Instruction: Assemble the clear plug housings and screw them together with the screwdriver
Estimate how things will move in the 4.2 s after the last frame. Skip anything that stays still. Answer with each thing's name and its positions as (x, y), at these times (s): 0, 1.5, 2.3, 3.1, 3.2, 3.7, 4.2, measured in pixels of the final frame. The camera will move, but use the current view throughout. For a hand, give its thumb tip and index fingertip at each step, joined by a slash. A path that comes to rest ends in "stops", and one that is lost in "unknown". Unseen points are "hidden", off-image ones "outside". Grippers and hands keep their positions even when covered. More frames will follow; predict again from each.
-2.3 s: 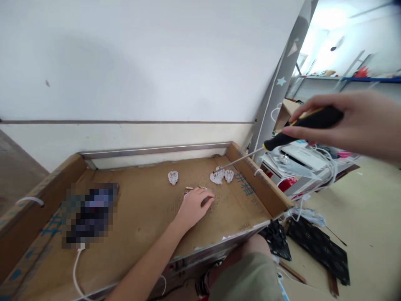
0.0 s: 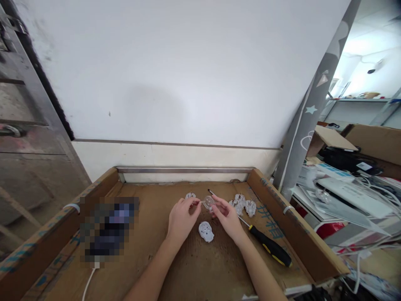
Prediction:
clear plug housing: (209, 202) (225, 195) (215, 202) (229, 195) (227, 195) (220, 197) (215, 202)
small metal plug pin: hidden (211, 215) (208, 205) hidden hidden hidden hidden
small metal plug pin: hidden (220, 216) (220, 216) (220, 216) (220, 216) (209, 199) (212, 201)
left hand: (197, 205)/(200, 203) (208, 220)/(213, 219) (208, 208)/(210, 206) (210, 210)/(211, 206) (214, 214)/(215, 210) (205, 203)/(208, 202) (210, 205)/(212, 201)
right hand: (212, 206)/(211, 197) (229, 198)/(227, 191) (217, 207)/(217, 196) (230, 197)/(229, 190) (229, 197)/(229, 190) (221, 200)/(222, 191) (215, 205)/(215, 196)

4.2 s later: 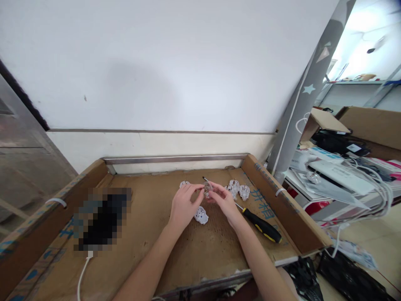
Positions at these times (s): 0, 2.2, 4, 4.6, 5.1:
clear plug housing: (208, 189) (215, 188) (215, 188) (215, 188) (222, 184)
right hand: (208, 191)/(208, 183) (219, 184)/(214, 182) (220, 184)/(214, 183) (220, 184)/(215, 183) (226, 180)/(222, 180)

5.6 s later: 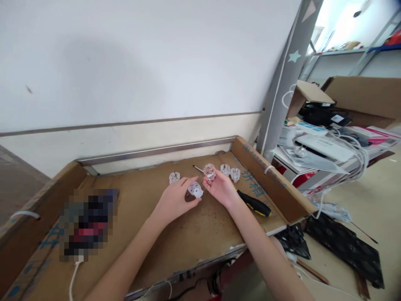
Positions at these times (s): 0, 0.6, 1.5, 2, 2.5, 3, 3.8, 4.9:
clear plug housing: (209, 172) (198, 180) (193, 186) (193, 184) (192, 186) (193, 185) (191, 182) (172, 181)
white round plug cover: (195, 190) (189, 183) (190, 186) (191, 180) (190, 181) (192, 180) (191, 178) (173, 178)
left hand: (197, 198)/(198, 179) (190, 193)/(187, 170) (193, 195)/(191, 173) (194, 190)/(189, 171) (188, 182)/(190, 177) (190, 183)/(192, 178) (189, 183)/(191, 177) (177, 181)/(176, 171)
right hand: (213, 167)/(208, 169) (200, 177)/(199, 175) (194, 185)/(191, 180) (193, 184)/(192, 176) (194, 181)/(192, 177) (195, 179)/(194, 178) (194, 180)/(193, 176) (249, 212)/(251, 199)

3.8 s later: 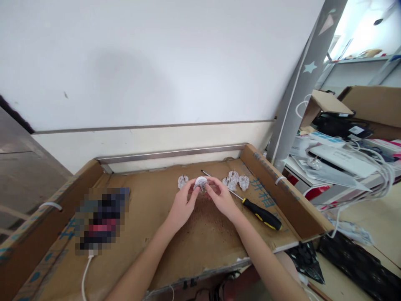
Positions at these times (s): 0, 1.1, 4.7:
black and yellow screwdriver: (245, 201) (245, 202) (272, 208)
clear plug housing: (201, 186) (183, 184) (207, 210)
white round plug cover: (201, 182) (184, 181) (206, 207)
left hand: (199, 187)/(202, 181) (188, 184)/(188, 174) (211, 202)/(211, 202)
right hand: (205, 184)/(203, 180) (259, 223)/(262, 209) (354, 172)/(350, 193)

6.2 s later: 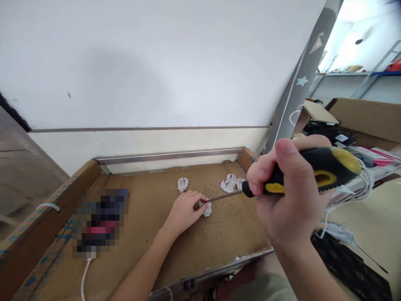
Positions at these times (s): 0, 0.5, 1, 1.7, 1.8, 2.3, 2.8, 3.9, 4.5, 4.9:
black and yellow screwdriver: (256, 187) (247, 189) (228, 168) (219, 159) (217, 155) (220, 155) (222, 158) (218, 161) (215, 160) (212, 159)
left hand: (206, 205)/(207, 204) (206, 204)/(206, 205) (207, 207)/(208, 194) (208, 208)/(211, 202) (208, 207)/(211, 202) (210, 208)/(212, 201) (208, 207)/(209, 197) (209, 208)/(210, 199) (211, 215)/(211, 201) (205, 215)/(211, 201)
right hand: (282, 148)/(286, 163) (254, 154)/(261, 172) (258, 127)/(236, 121) (208, 110)/(237, 124) (235, 84)/(237, 118) (217, 144)/(215, 131) (210, 140)/(228, 126) (207, 144)/(218, 130) unknown

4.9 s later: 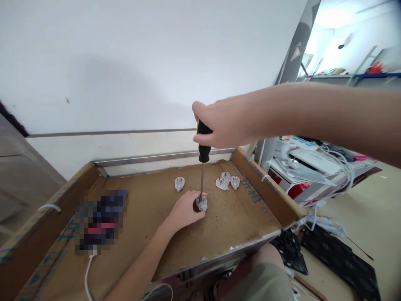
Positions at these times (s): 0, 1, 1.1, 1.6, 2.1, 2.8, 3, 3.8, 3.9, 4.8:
black and yellow screwdriver: (204, 155) (208, 163) (211, 161) (217, 160) (208, 152) (203, 153) (199, 155) (199, 158) (201, 157) (208, 158)
left hand: (202, 210)/(207, 197) (204, 199)/(207, 197) stops
right hand: (196, 139)/(203, 124) (211, 157)/(206, 139) (205, 151)/(208, 137) (212, 155)/(217, 131) (213, 141)/(198, 126) (193, 138)/(202, 123) (198, 147)/(187, 129) (197, 153)/(190, 135) (193, 148)/(198, 129) (207, 151)/(203, 128)

